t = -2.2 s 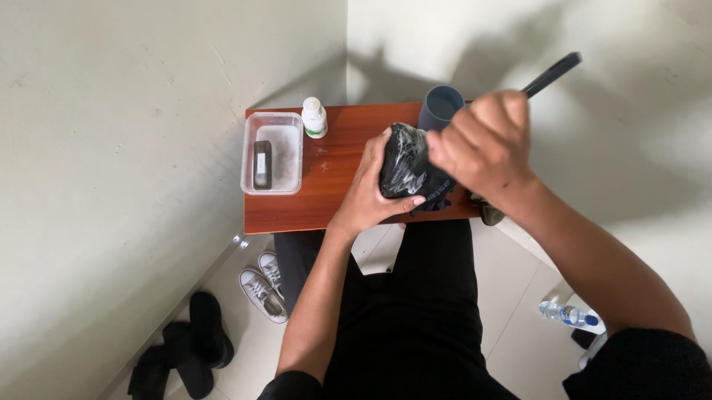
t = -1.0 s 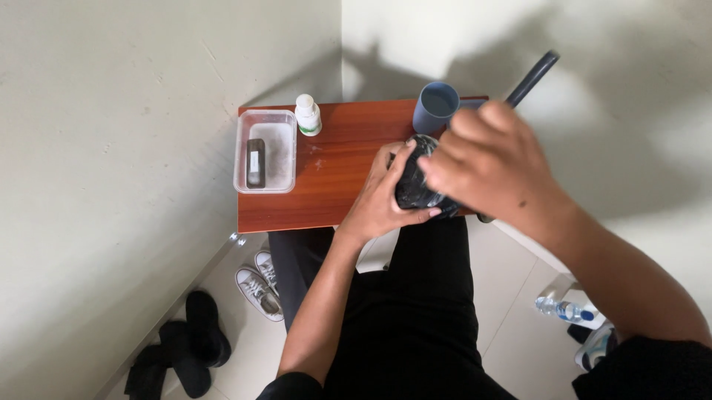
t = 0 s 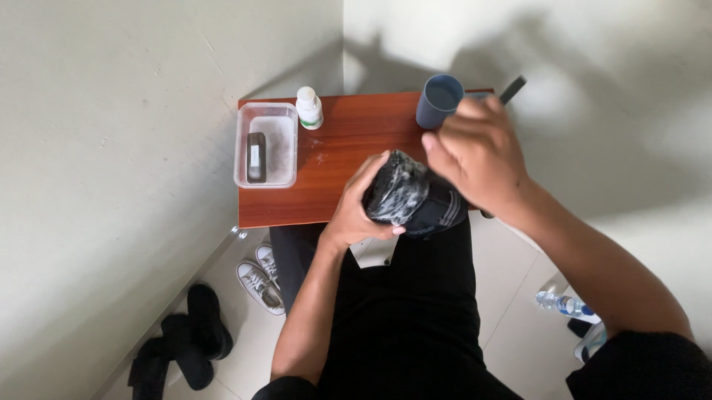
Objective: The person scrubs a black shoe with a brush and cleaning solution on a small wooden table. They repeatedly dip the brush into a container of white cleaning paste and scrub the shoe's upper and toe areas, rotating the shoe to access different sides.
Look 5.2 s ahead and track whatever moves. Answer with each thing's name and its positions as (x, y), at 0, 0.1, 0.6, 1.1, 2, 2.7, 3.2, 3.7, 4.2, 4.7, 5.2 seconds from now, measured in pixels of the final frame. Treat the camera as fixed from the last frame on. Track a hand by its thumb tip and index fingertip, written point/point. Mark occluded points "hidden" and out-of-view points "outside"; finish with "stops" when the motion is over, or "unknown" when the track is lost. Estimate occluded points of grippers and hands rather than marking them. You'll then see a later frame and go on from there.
black sneaker with soapy heel: (409, 198) (409, 200) (405, 229) (403, 253) (422, 265) (412, 262) (416, 240) (408, 213) (415, 187) (410, 170) (419, 169)
long-handled black brush: (469, 128) (470, 124) (435, 166) (418, 203) (435, 198) (423, 208) (441, 189) (476, 181) (518, 144) (489, 155) (528, 119)
left hand: (405, 234)/(388, 152) (402, 238)/(388, 155) (400, 273)/(392, 188) (400, 276)/(391, 224) (415, 298)/(416, 250) (407, 288)/(399, 244) (416, 275)/(403, 210) (407, 258)/(387, 175) (414, 229)/(385, 152) (417, 208)/(383, 139) (427, 208)/(387, 137)
right hand: (424, 135)/(457, 160) (431, 118)/(460, 146) (397, 176)/(431, 192) (390, 216)/(426, 234) (406, 217)/(441, 227) (399, 210)/(430, 224) (421, 208)/(448, 223) (429, 210)/(453, 217) (457, 166)/(477, 176) (424, 177)/(450, 190) (451, 130)/(476, 150)

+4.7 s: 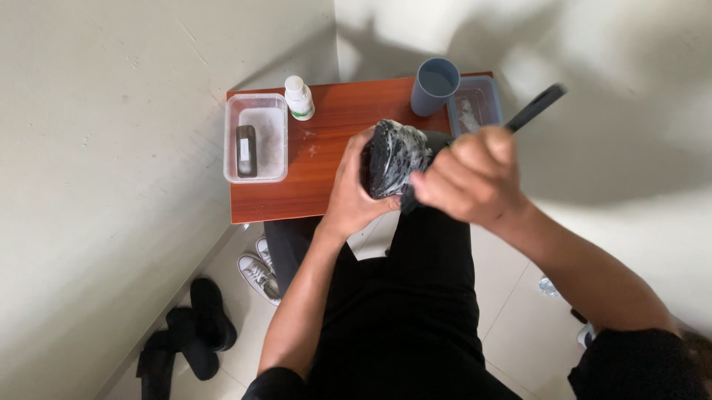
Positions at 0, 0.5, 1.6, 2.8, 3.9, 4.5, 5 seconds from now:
black sneaker with soapy heel: (403, 162) (411, 162) (399, 137) (392, 144) (421, 196) (421, 187) (419, 179)
long-handled black brush: (483, 147) (523, 107) (463, 140) (483, 119) (483, 128) (505, 120) (514, 120)
left hand: (410, 202)/(374, 130) (420, 201)/(378, 128) (415, 172)/(357, 115) (415, 179)/(356, 119) (414, 234)/(406, 152) (411, 226)/(400, 146) (410, 218)/(393, 138)
right hand: (415, 171)/(443, 183) (441, 121)/(470, 141) (402, 150)/(425, 166) (404, 123)/(433, 146) (417, 140)/(454, 166) (432, 132)/(463, 155) (442, 132)/(471, 150)

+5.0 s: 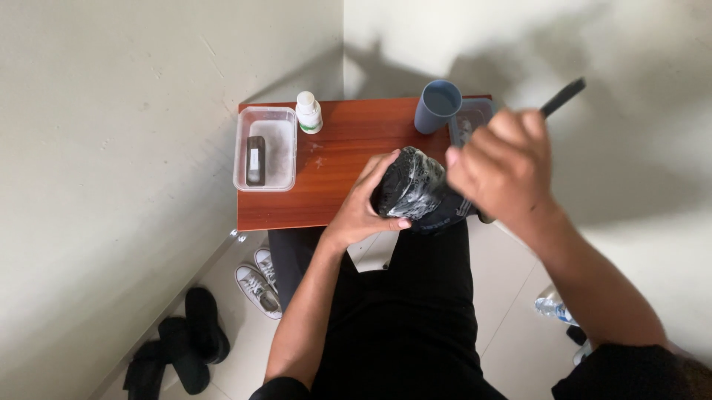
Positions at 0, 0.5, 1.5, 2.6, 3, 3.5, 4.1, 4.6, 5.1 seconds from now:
black sneaker with soapy heel: (423, 191) (409, 165) (414, 172) (411, 223) (412, 227) (417, 231) (419, 211) stops
long-handled black brush: (514, 138) (476, 162) (490, 122) (465, 169) (472, 177) (465, 188) (483, 173) (493, 160) (484, 166)
left hand: (413, 228)/(399, 152) (416, 203)/(385, 131) (410, 210)/(384, 137) (391, 260)/(402, 182) (392, 263)/(405, 185) (395, 265)/(410, 190) (411, 253)/(398, 159) (411, 261)/(407, 168) (412, 254)/(412, 171)
right hand: (447, 147)/(474, 164) (413, 176)/(438, 186) (451, 135)/(465, 146) (431, 178)/(452, 200) (431, 193)/(457, 216) (431, 181)/(458, 216) (456, 160)/(478, 199) (461, 145)/(484, 183) (452, 166)/(477, 196)

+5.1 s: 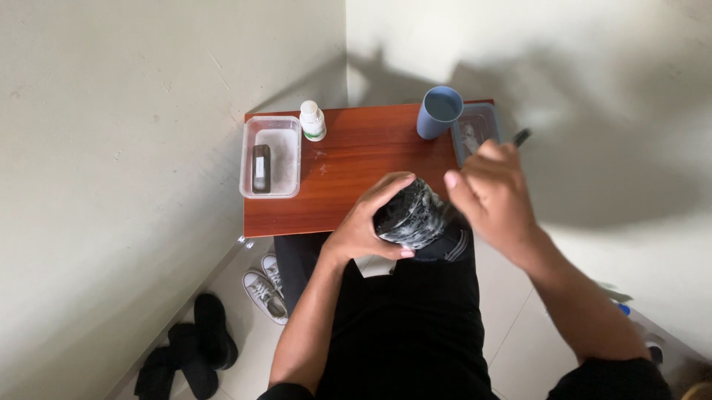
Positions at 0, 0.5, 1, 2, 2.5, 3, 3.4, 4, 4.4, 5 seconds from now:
black sneaker with soapy heel: (421, 220) (396, 222) (396, 226) (415, 196) (420, 183) (406, 164) stops
long-handled black brush: (483, 171) (461, 190) (450, 183) (485, 163) (508, 127) (479, 134) (488, 135) (490, 133) (495, 127) (492, 123)
left hand: (414, 260)/(413, 177) (379, 253)/(400, 173) (375, 264)/(397, 178) (422, 229)/(411, 157) (424, 205)/(400, 144) (423, 185)/(383, 129) (421, 184)/(380, 126) (418, 186)/(373, 127) stops
right hand: (451, 171)/(478, 201) (432, 185)/(451, 219) (428, 168)/(440, 203) (423, 170)/(454, 192) (438, 135)/(463, 154) (412, 146)/(436, 159) (424, 146)/(449, 161) (432, 140)/(457, 154) (439, 131)/(464, 145) (443, 128)/(468, 141)

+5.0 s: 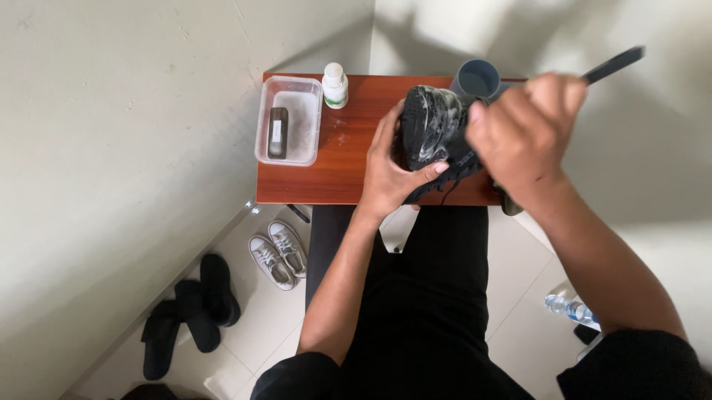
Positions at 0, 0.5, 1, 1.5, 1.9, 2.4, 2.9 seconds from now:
black sneaker with soapy heel: (438, 137) (434, 136) (438, 139) (429, 143) (391, 164) (387, 162) (402, 154)
long-handled black brush: (543, 103) (533, 111) (532, 113) (528, 107) (511, 145) (485, 160) (445, 176)
left hand: (444, 165)/(403, 102) (444, 165)/(398, 99) (445, 169)/(399, 101) (428, 174)/(389, 102) (393, 204)/(341, 127) (394, 206)/(334, 171) (385, 213)/(353, 178)
right hand: (488, 104)/(510, 122) (464, 114)/(490, 134) (474, 116)/(495, 137) (494, 98)/(508, 131) (520, 104)/(491, 134) (489, 126)/(469, 159) (464, 155)/(445, 165)

